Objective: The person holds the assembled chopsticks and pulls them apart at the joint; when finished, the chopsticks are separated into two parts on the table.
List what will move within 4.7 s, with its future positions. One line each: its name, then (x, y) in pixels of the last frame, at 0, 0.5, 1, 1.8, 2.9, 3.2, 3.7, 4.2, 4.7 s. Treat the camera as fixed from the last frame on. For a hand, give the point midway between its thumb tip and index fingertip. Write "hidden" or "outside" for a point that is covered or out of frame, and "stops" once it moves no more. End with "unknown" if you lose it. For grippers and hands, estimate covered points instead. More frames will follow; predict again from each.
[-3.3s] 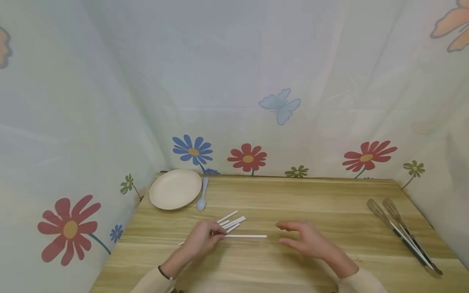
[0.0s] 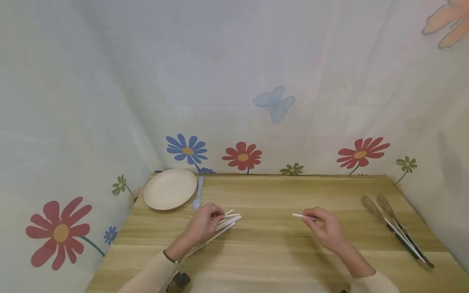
white chopstick tip half: (224, 216) (235, 221) (239, 225) (246, 227) (251, 233) (251, 235) stops
white chopstick handle half: (306, 216) (300, 224) (300, 229) (299, 244) (293, 267) (292, 271) (293, 275) stops
left hand: (224, 214) (229, 221) (231, 223) (237, 225) (242, 230) (242, 232) stops
right hand: (293, 215) (289, 223) (289, 229) (289, 242) (285, 265) (285, 269) (286, 273) stops

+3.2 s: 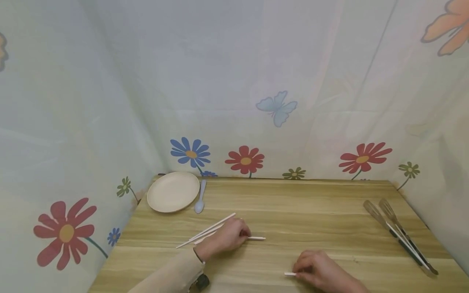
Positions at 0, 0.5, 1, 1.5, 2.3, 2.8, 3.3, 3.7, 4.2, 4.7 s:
left hand: (244, 235) (244, 237) (244, 238) (243, 238) (235, 234) (219, 235) (209, 238) (205, 242) (202, 244) (203, 246)

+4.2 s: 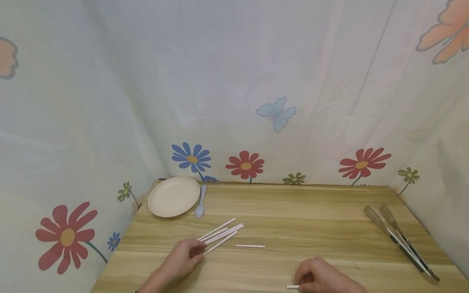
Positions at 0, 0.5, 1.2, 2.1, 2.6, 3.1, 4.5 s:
white chopstick tip half: (207, 251) (206, 252) (207, 253) (207, 254) (206, 253) (207, 248) (226, 235)
white chopstick handle half: (226, 239) (225, 239) (225, 240) (225, 241) (225, 241) (227, 238) (248, 231)
left hand: (202, 248) (203, 251) (203, 253) (203, 253) (201, 252) (201, 247) (220, 233)
right hand: (291, 284) (290, 284) (291, 284) (291, 284) (291, 284) (291, 284) (284, 251)

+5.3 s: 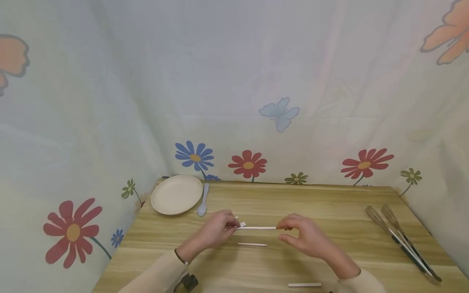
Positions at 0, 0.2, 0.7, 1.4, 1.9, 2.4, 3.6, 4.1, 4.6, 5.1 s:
white chopstick tip half: (240, 228) (244, 228) (247, 226) (251, 227) (255, 226) hidden (242, 225) (247, 229) (251, 231) (253, 234)
white chopstick handle half: (261, 228) (266, 228) (270, 227) (269, 227) (270, 227) hidden (299, 231) (299, 238) (300, 245) (301, 251)
left hand: (234, 226) (237, 224) (241, 224) (244, 224) (245, 224) unknown

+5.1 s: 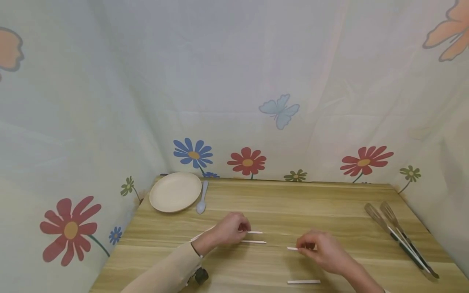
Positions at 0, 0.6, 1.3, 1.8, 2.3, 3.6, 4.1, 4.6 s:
white chopstick handle half: (300, 249) (300, 256) (297, 263) (296, 267) (296, 270) (296, 275) stops
right hand: (291, 248) (291, 254) (291, 261) (290, 265) (290, 267) (290, 272) stops

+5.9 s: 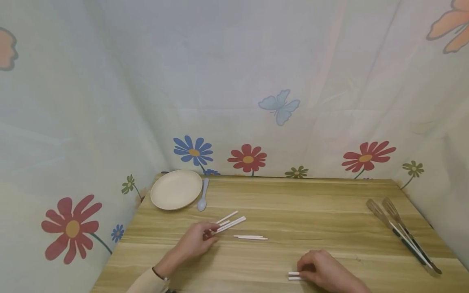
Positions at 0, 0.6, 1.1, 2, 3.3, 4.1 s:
left hand: (215, 231) (207, 232) (206, 231) (203, 235) stops

